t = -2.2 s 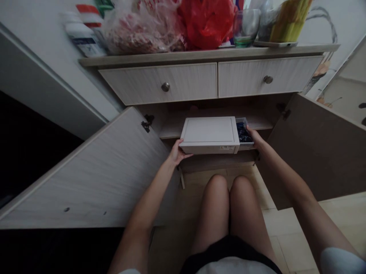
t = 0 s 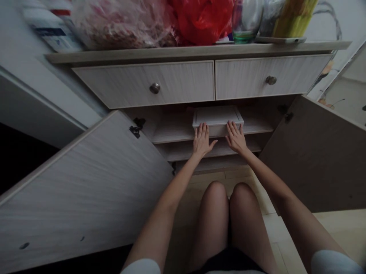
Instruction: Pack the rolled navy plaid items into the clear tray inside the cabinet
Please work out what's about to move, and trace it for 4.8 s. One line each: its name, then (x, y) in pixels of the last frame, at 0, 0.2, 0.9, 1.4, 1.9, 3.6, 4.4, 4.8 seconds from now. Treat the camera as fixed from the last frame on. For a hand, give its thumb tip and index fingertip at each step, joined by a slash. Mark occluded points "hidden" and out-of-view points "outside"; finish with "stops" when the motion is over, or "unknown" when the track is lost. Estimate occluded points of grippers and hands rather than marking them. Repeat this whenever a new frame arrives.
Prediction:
white plastic drawer case: (218, 121) (217, 119) (215, 115) (215, 113) (214, 113) (224, 130) (224, 130) hidden
light wood cabinet door: (86, 198) (86, 198) (86, 198) (86, 198) (86, 198) (139, 188) (175, 157) (176, 153)
light wood cabinet door: (317, 158) (317, 158) (317, 158) (317, 158) (317, 158) (301, 159) (265, 152) (258, 148)
left hand: (218, 140)/(209, 125) (219, 137)/(209, 122) (217, 128)/(207, 114) (217, 126)/(207, 112) (216, 124)/(208, 112) (124, 230)/(123, 223) (206, 160)/(205, 161) (212, 148)/(211, 149)
right hand: (226, 136)/(226, 123) (225, 133)/(225, 120) (222, 124)/(222, 113) (221, 122)/(222, 112) (220, 121)/(223, 112) (343, 197)/(331, 187) (249, 157)/(247, 157) (233, 142)/(233, 144)

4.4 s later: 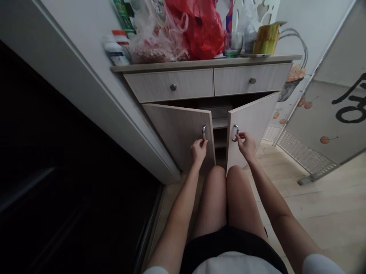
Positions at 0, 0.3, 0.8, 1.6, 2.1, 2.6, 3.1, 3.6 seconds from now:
light wood cabinet door: (250, 131) (245, 130) (244, 126) stops
left hand: (206, 140)/(206, 141) (211, 132)/(210, 134) (213, 127)/(212, 128) (212, 123)/(212, 124) (211, 126)/(208, 122) (203, 128)/(201, 119) (205, 127)/(203, 118) (214, 121)/(210, 117)
right hand: (237, 134)/(237, 136) (227, 126)/(227, 129) (221, 120)/(221, 122) (220, 118)/(222, 119) (219, 119)/(223, 115) (224, 125)/(224, 111) (225, 122)/(224, 113) (217, 119)/(218, 116)

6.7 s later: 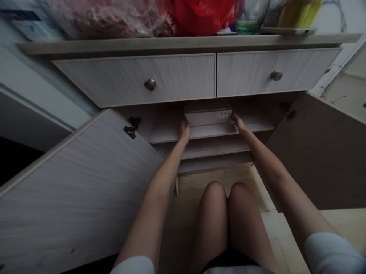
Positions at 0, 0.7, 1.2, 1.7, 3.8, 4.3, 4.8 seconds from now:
white plastic drawer case: (209, 113) (184, 121) (183, 121) (183, 121) (179, 121) stops
clear plastic tray: hidden (212, 123) (223, 122) (233, 120) (226, 119) stops
rolled navy plaid items: hidden hidden hidden (231, 115) (218, 114) (218, 110) hidden
right hand: (233, 113)/(229, 113) (208, 114)/(204, 117) unknown

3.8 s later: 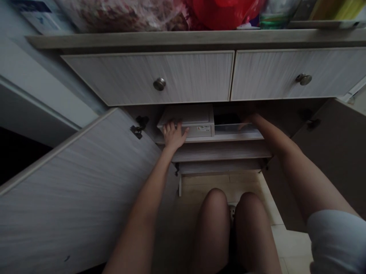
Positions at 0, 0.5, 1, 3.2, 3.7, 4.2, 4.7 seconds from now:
white plastic drawer case: (188, 123) (187, 121) (187, 122) (187, 132) (187, 132) hidden hidden
rolled navy plaid items: (229, 118) (229, 113) hidden (285, 130) (285, 130) hidden hidden
light wood cabinet door: (80, 204) (80, 204) (80, 204) (102, 194) (143, 175) (178, 159) (183, 152)
light wood cabinet door: (332, 167) (332, 167) (332, 167) (353, 178) (317, 173) (291, 161) (271, 149)
left hand: (187, 129)/(180, 121) (187, 129)/(180, 121) (187, 129)/(180, 120) outside unknown
right hand: (232, 127)/(231, 117) (240, 121)/(235, 101) unknown

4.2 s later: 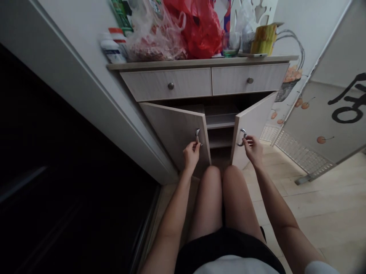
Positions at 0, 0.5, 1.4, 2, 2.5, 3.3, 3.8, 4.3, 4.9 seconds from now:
light wood cabinet door: (179, 138) (182, 134) (181, 130) stops
light wood cabinet door: (253, 132) (243, 128) stops
left hand: (198, 144)/(199, 144) (208, 130)/(208, 131) (210, 123)/(209, 124) (210, 121)/(209, 123) (212, 132)/(209, 131) (194, 125)/(203, 138) unknown
right hand: (243, 138)/(244, 139) (222, 124)/(223, 126) (217, 117)/(219, 119) (217, 117)/(218, 118) (220, 116)/(223, 117) (230, 119)/(229, 134) unknown

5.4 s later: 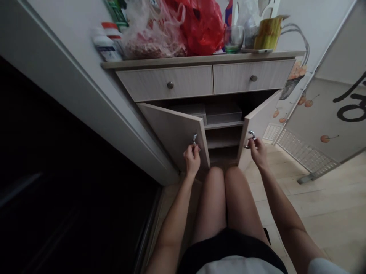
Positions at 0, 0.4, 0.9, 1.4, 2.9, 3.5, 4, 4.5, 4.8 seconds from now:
clear plastic tray: (223, 113) (223, 113) (223, 113) (223, 113) (230, 121) (225, 156) (222, 156) stops
light wood cabinet door: (178, 140) (164, 154) (135, 162) (122, 161) stops
light wood cabinet door: (259, 132) (275, 139) (302, 140) (302, 135) stops
left hand: (197, 145)/(198, 148) (160, 171)/(161, 170) (114, 195)/(119, 185) (159, 177)/(143, 171) (213, 131)/(215, 131) (206, 171)/(209, 171) (202, 157)/(202, 153) (200, 156)/(202, 151) (198, 156)/(199, 152)
right hand: (250, 139)/(248, 144) (289, 151)/(289, 151) (350, 155)/(326, 156) (309, 149)/(316, 141) (249, 128)/(249, 130) (246, 164)/(246, 166) (244, 164)/(243, 166) (244, 121)/(246, 118) (241, 118)/(243, 115)

